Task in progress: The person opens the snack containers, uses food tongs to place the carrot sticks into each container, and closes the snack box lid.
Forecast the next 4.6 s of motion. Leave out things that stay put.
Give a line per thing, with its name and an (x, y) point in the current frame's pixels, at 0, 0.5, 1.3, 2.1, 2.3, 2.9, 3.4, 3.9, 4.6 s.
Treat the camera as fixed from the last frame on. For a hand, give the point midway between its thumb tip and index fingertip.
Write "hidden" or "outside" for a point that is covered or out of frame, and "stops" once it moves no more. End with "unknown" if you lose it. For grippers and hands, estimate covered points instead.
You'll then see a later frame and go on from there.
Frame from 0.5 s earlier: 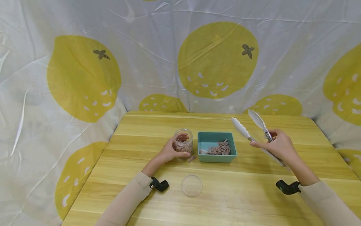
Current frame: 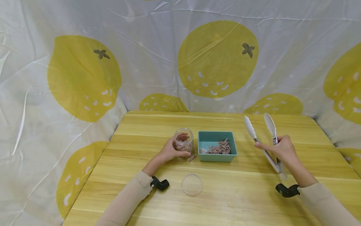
right hand: (264, 146) (265, 147) (270, 147) (271, 146) (271, 145) (254, 143) (214, 164) (194, 176) (190, 181)

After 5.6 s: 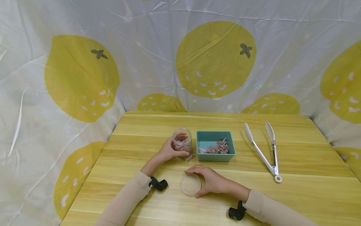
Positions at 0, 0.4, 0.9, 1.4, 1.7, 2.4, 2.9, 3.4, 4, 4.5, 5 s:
clear round plastic lid: (191, 185) (192, 180) (193, 168) (189, 150) (186, 141) (182, 136) stops
right hand: (186, 185) (188, 181) (187, 170) (183, 152) (180, 142) (177, 136) stops

